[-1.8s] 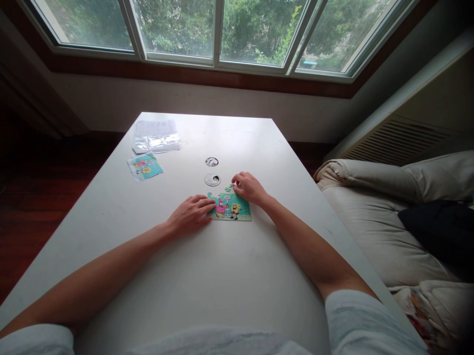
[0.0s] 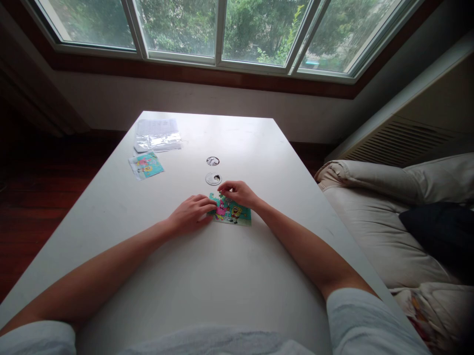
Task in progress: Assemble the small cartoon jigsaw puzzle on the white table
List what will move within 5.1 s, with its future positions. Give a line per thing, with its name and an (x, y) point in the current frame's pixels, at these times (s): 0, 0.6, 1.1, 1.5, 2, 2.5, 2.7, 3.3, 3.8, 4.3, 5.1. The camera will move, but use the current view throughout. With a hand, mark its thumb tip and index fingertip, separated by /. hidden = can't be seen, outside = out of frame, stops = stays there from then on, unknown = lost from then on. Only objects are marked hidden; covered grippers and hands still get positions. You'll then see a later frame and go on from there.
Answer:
small teal puzzle piece: (228, 187) (228, 187) (228, 187) (228, 187) (228, 187) (228, 187) (228, 187) (229, 187) (224, 190) (220, 193) (226, 182)
right hand: (223, 193)/(219, 192) (223, 195)/(219, 193) (222, 195)/(219, 194) (223, 195)/(219, 194) (222, 195)/(220, 196) (231, 186)/(228, 187) (236, 183)/(233, 184) (232, 189)/(228, 187) (228, 191)/(225, 189) (222, 192)/(221, 191) (228, 181)/(227, 180)

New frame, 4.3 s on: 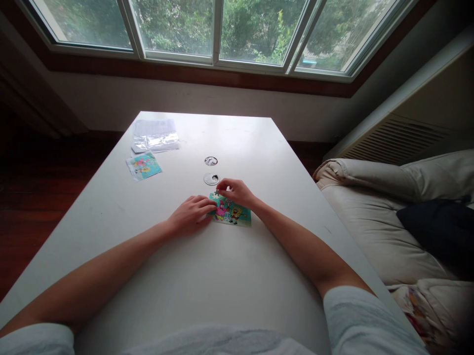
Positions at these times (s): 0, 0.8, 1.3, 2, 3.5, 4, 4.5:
cartoon jigsaw puzzle: (230, 210) (225, 202) (223, 198) stops
small teal puzzle piece: (217, 193) (223, 182) (221, 181) (207, 186) stops
left hand: (211, 216)/(220, 211) (208, 213)/(216, 203) (207, 214)/(215, 200) (205, 209)/(213, 202) (205, 208)/(212, 201) (204, 206)/(210, 194) (205, 205)/(209, 192)
right hand: (219, 192)/(218, 191) (226, 181)/(224, 180) (223, 180)/(221, 179) (210, 182)/(207, 181) (208, 185)/(206, 187) (212, 185)/(208, 187) (215, 184)/(208, 186)

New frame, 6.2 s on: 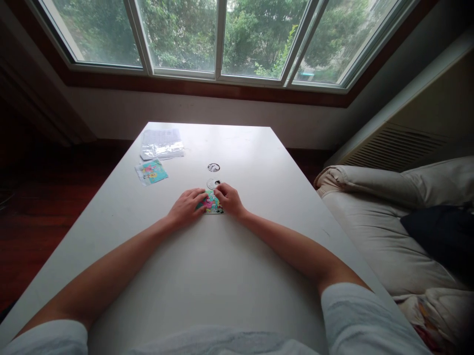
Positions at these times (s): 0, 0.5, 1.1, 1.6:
cartoon jigsaw puzzle: (215, 202) (220, 203) (250, 182) (250, 178)
right hand: (215, 191)/(217, 196) (221, 201)/(220, 200) (251, 180)/(249, 181) (239, 178)/(241, 176)

